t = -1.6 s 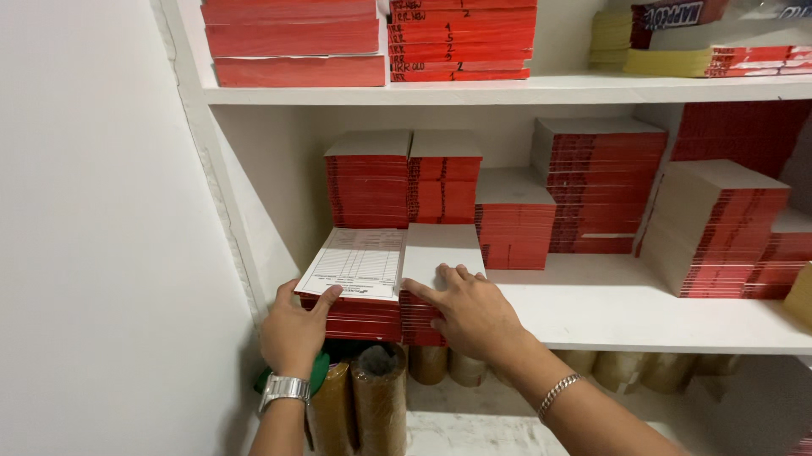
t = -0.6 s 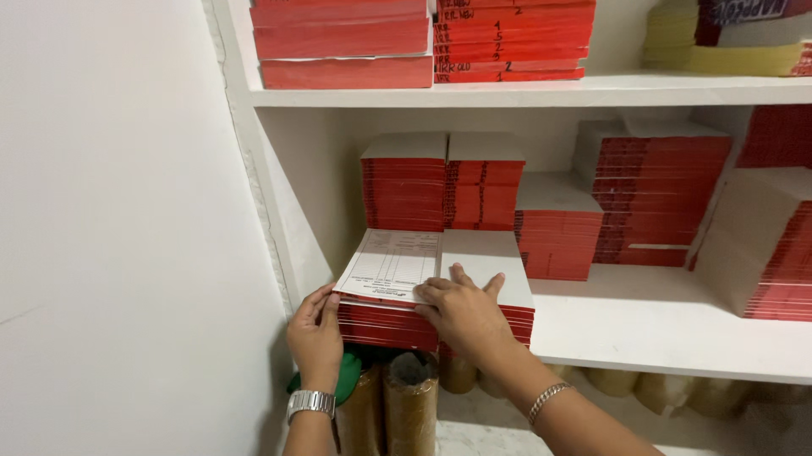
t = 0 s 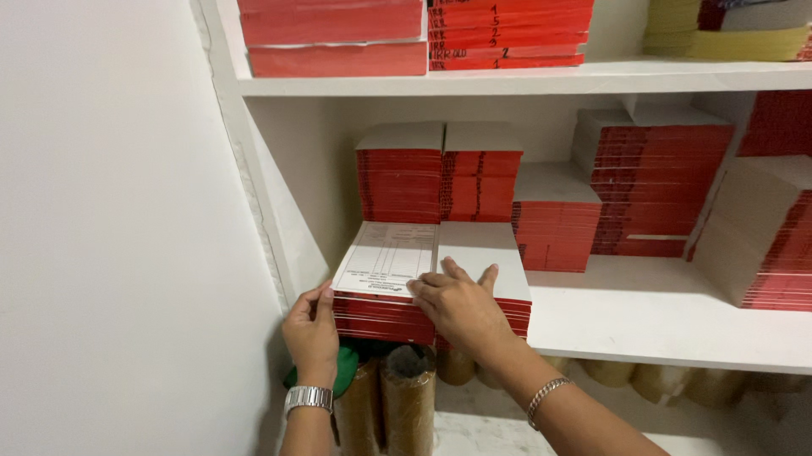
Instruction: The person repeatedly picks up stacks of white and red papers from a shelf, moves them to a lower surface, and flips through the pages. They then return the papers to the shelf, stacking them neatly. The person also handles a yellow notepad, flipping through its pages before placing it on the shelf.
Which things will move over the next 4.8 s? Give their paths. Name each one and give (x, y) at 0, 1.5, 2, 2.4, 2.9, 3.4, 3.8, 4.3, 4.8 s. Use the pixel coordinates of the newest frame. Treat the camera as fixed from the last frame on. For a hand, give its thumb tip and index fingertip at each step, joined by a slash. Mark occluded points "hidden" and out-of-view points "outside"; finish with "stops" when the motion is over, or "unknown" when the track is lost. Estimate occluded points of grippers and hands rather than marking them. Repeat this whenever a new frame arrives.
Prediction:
white notepad with red spine: hidden outside outside outside outside outside outside (590, 336) (354, 295)
left hand: (328, 290)/(332, 284) outside outside outside outside outside outside (506, 378)/(500, 337) (326, 325)/(322, 327)
right hand: (415, 298)/(411, 285) outside outside outside outside outside outside (640, 350)/(643, 294) (439, 350)/(429, 297)

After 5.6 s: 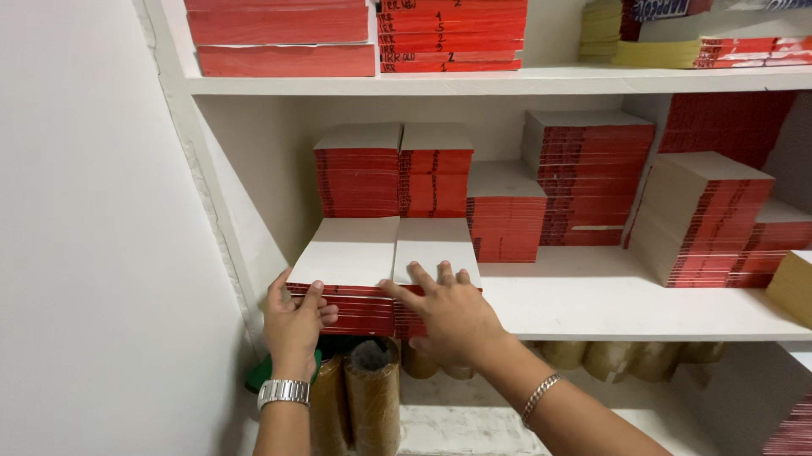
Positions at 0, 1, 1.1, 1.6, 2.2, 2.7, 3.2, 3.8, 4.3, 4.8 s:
white notepad with red spine: (345, 252) (355, 270) stops
white notepad with red spine and yellow back: outside outside outside outside outside outside outside outside outside (459, 313)
left hand: (318, 284)/(291, 270) (428, 369)/(427, 373) (462, 395)/(463, 399) outside outside outside outside outside outside/(643, 434) (417, 365)/(406, 340)
right hand: (407, 340)/(383, 281) (532, 380)/(510, 327) (566, 394)/(554, 341) outside outside outside outside outside outside (523, 323)/(531, 275)

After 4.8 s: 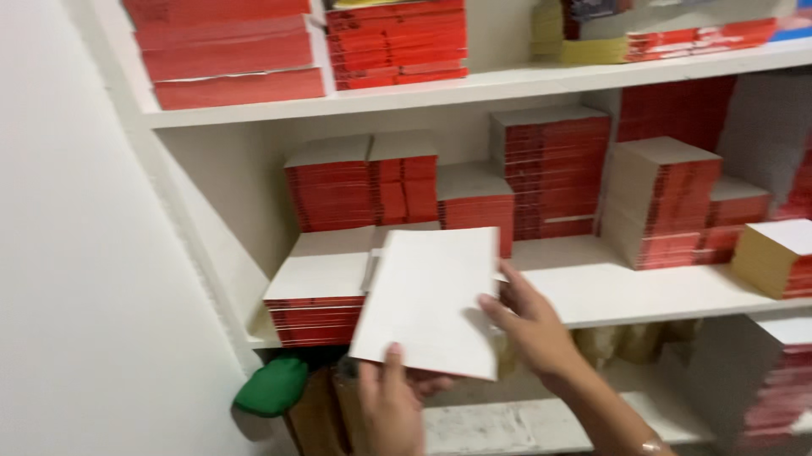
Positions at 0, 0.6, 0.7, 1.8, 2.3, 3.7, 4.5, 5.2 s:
white notepad with red spine and yellow back: (431, 299) (303, 277) (305, 268) (305, 277) stops
left hand: (394, 348)/(385, 328) (283, 301)/(252, 300) (287, 295)/(251, 293) (266, 323)/(253, 320) (484, 388)/(494, 397) outside outside outside
right hand: (483, 301)/(491, 259) (395, 339)/(386, 285) (398, 336)/(386, 285) (399, 349)/(378, 293) (603, 397)/(600, 352) outside outside outside

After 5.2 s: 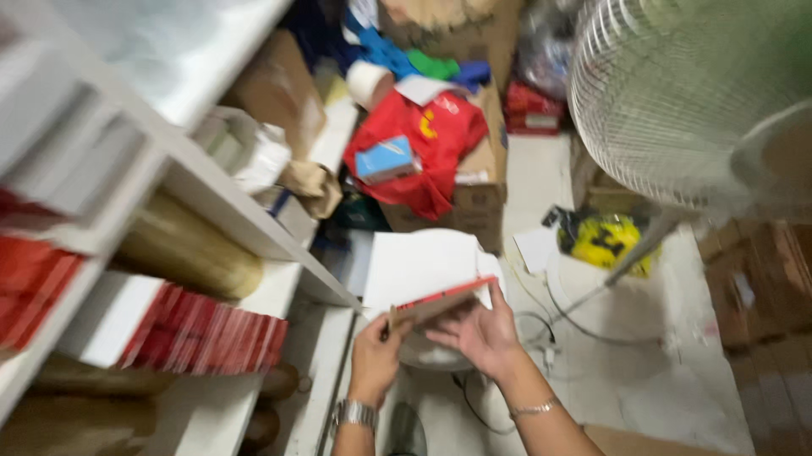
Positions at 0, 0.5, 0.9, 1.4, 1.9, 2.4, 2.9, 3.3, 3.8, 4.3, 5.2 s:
white notepad with red spine: (439, 299) (396, 330) outside hidden hidden hidden hidden hidden hidden hidden hidden
left hand: (410, 322)/(416, 317) (371, 387)/(351, 373) outside unknown
right hand: (493, 277)/(447, 281) (437, 327)/(431, 301) outside/(136, 393) unknown

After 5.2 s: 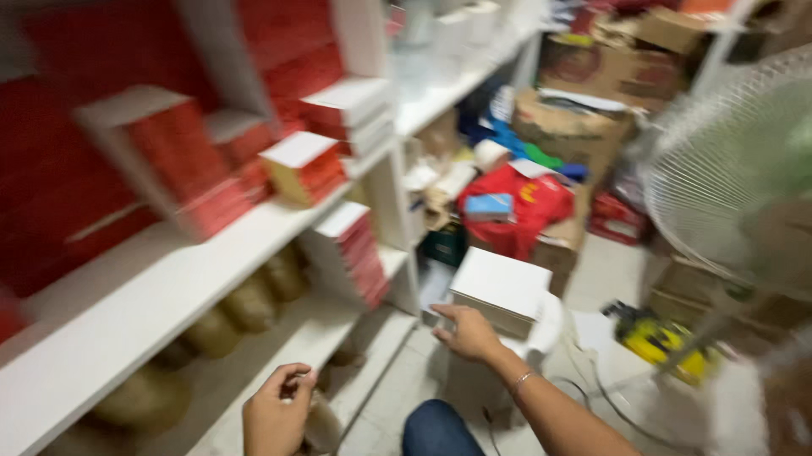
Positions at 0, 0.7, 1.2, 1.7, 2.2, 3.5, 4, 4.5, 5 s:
white notepad with red spine and yellow back: (501, 282) (501, 282) (501, 282) (498, 278) (510, 307) outside outside outside outside
left hand: (312, 377)/(311, 376) (495, 329)/(492, 310) (513, 333)/(510, 298) (519, 327)/(506, 292) (494, 317)/(491, 316) outside outside outside outside
right hand: (434, 331)/(431, 306) (511, 343)/(528, 303) (525, 336)/(538, 303) (524, 330)/(527, 299) (549, 308)/(533, 310) (32, 440)/(24, 388) outside outside outside

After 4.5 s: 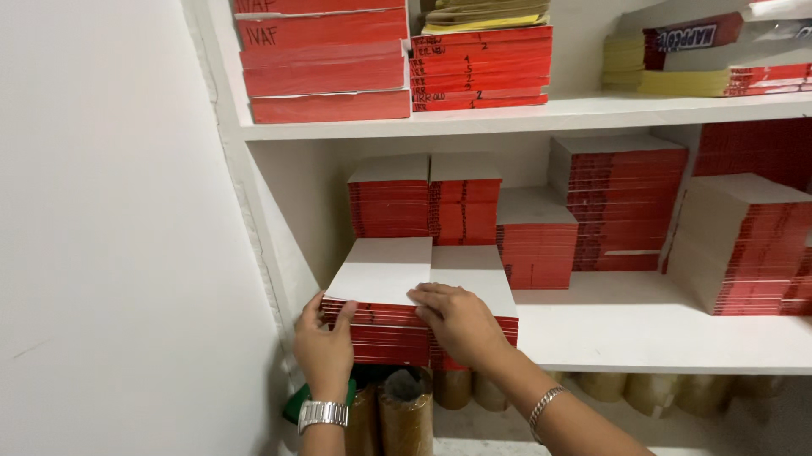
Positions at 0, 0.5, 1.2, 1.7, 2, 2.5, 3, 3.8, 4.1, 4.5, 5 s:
left hand: (352, 301)/(324, 293) (329, 309)/(322, 297) (322, 309)/(319, 299) (318, 316)/(317, 305) (320, 310)/(321, 302) (311, 313)/(322, 293) (315, 307)/(321, 291) (319, 317)/(314, 300) (368, 411)/(346, 397) outside outside
right hand: (418, 308)/(411, 292) (419, 310)/(407, 294) (415, 314)/(407, 299) (415, 317)/(405, 302) (411, 320)/(403, 304) (425, 269)/(437, 264) (419, 277)/(420, 260) (433, 269)/(429, 265) (462, 371)/(450, 328) outside/(682, 406) outside

